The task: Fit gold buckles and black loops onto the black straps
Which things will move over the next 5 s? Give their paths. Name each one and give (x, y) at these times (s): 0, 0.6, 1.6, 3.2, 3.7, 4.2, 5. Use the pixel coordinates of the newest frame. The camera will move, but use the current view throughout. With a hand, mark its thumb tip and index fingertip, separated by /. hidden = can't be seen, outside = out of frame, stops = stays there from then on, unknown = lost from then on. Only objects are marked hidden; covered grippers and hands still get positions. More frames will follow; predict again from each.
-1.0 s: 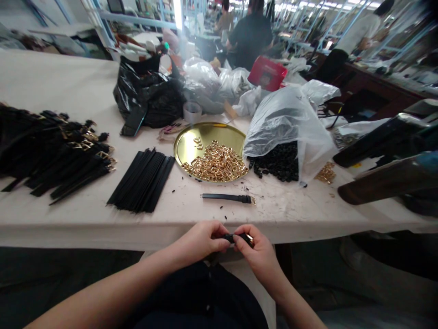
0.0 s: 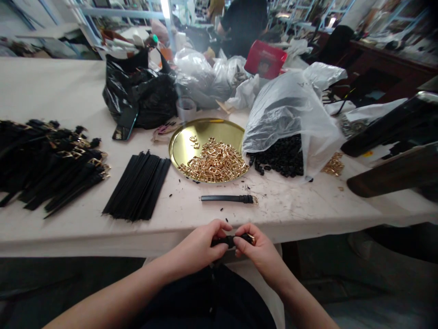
black strap with gold buckle: (229, 241) (227, 239) (230, 253) hidden hidden (223, 252) (226, 247)
left hand: (225, 247)/(232, 232) (223, 245)/(224, 239) (222, 253)/(227, 252) unknown
right hand: (235, 238)/(238, 236) (230, 237)/(234, 238) (237, 254)/(231, 244) unknown

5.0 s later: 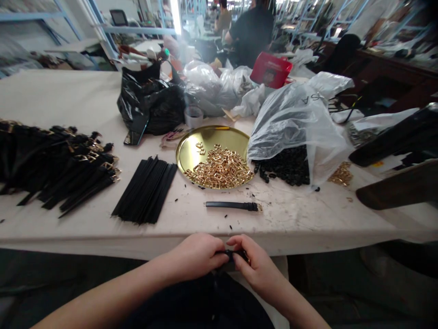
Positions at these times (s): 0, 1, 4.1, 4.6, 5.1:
smartphone with pink and blue back: (136, 129) (136, 129) (110, 124) (107, 122) (107, 122)
left hand: (226, 258)/(222, 265) (228, 260)/(224, 265) (127, 127)/(124, 128) (141, 153)/(138, 155) (132, 162)/(128, 165)
right hand: (238, 258)/(228, 246) (238, 257)/(238, 257) unknown

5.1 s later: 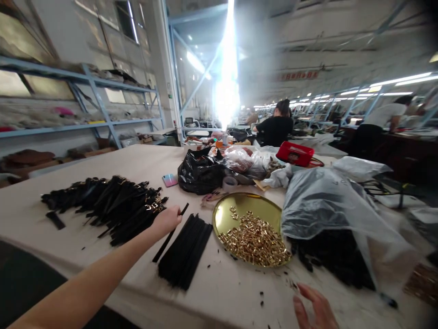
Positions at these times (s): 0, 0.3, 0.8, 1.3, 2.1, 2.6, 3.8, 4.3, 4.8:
flat black strap: (170, 233) (248, 298) (266, 316) (262, 316) (269, 304) (272, 315) (265, 323) (267, 312) (244, 277)
small black loop: hidden hidden hidden hidden (302, 306) (291, 308) (280, 318) (274, 310) hidden
left hand: (188, 216)/(185, 217) (234, 259)/(231, 257) (244, 299)/(241, 302) (263, 315)/outside (275, 307)/(276, 321) (278, 321)/outside (273, 325)/outside (270, 317)/(273, 328) (255, 279)/(256, 284)

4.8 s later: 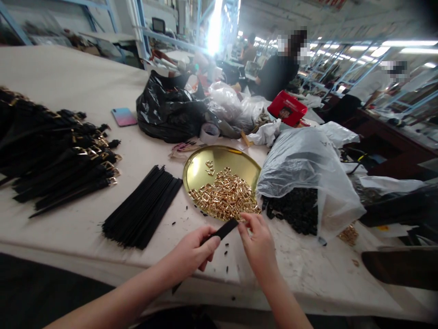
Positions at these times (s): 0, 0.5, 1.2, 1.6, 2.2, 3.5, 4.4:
flat black strap: (209, 241) (210, 243) (215, 278) (222, 275) (222, 288) (224, 293) (221, 295)
gold buckle: (242, 220) (240, 241) (235, 291) (245, 282) (240, 279) (234, 285) (231, 287)
left hand: (221, 244)/(221, 246) (227, 251)/(223, 246) (228, 289)/(225, 291) (234, 285)/(228, 292) (224, 291)/(219, 303) (235, 308)/(231, 312) (233, 305)/(228, 312)
right hand: (237, 226)/(235, 221) (239, 239)/(237, 238) (240, 316)/(234, 308) (246, 287)/(246, 279) (246, 275)/(242, 270) (242, 295)/(247, 280) (235, 295)/(242, 276)

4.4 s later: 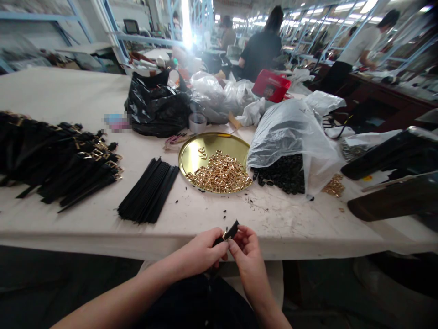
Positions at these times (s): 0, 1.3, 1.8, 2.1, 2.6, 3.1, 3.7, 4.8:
flat black strap: (220, 241) (224, 236) (229, 228) (231, 221) (224, 213) (230, 227) (233, 229) (219, 220)
small black loop: hidden hidden hidden hidden (265, 181) (249, 222) (242, 227) (230, 211)
left hand: (228, 245)/(226, 251) (232, 239)/(224, 247) (234, 228)/(228, 239) (234, 222)/(234, 221) (229, 212)/(225, 220) (236, 230)/(232, 237) (238, 232)/(235, 239) (228, 209)/(225, 219)
right hand: (230, 239)/(236, 228) (233, 232)/(230, 233) (232, 234)/(230, 233) (234, 225)/(232, 226) (267, 183)/(267, 185) (252, 220)/(248, 221) (242, 227)/(244, 221) (250, 195)/(250, 195)

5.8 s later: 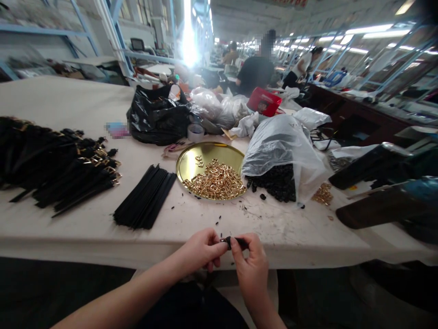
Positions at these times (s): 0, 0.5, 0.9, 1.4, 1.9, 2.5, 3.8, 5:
flat black strap: (225, 243) (220, 244) (218, 251) (220, 262) (219, 270) (219, 271) (215, 252) (216, 275)
gold buckle: (222, 240) (227, 239) (229, 249) (241, 260) (241, 270) (239, 274) (242, 269) (238, 282)
left hand: (229, 245)/(220, 247) (225, 248)/(225, 256) (223, 255)/(220, 255) (221, 271)/(219, 268) (213, 276)/(211, 276) (214, 275)/(212, 277) (224, 263)/(221, 265) (212, 282)/(209, 284)
right hand: (232, 239)/(234, 243) (232, 241)/(229, 234) (226, 252)/(228, 256) (226, 258)/(231, 248) (225, 268)/(226, 266) (224, 273)/(222, 268) (226, 258)/(227, 260) (221, 275)/(221, 277)

